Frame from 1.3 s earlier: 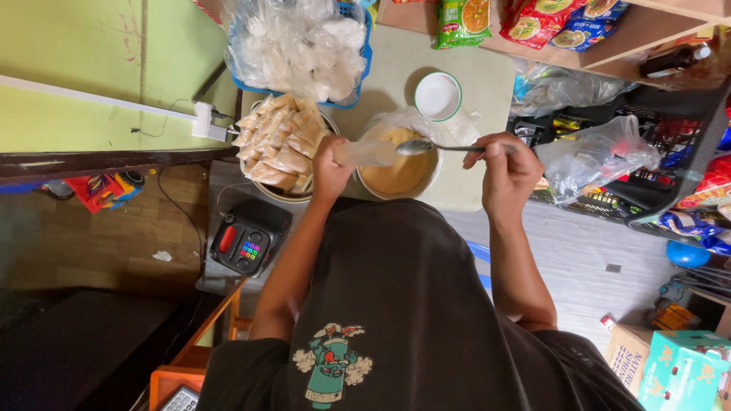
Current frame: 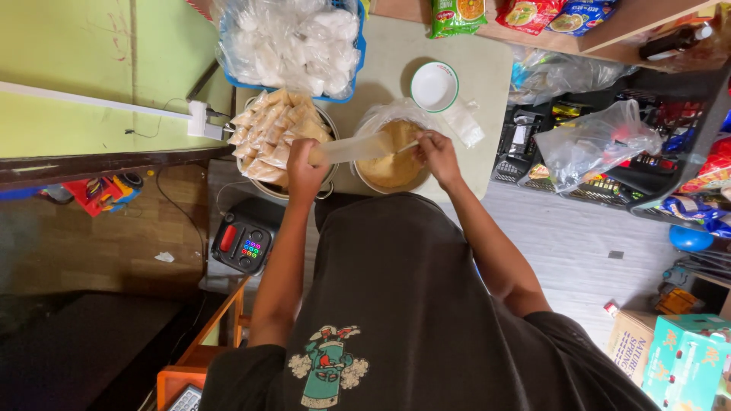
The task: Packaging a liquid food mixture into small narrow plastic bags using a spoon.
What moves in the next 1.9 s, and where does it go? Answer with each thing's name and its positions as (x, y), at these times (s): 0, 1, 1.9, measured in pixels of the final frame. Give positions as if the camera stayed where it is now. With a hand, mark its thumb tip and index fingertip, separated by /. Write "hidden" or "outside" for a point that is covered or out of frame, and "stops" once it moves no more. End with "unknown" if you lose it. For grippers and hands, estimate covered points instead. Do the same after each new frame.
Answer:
left hand: (323, 156)/(316, 143) (354, 155)/(343, 142) (334, 155)/(326, 143)
right hand: (420, 133)/(413, 139) (402, 157)/(399, 152) (407, 142)/(407, 142)

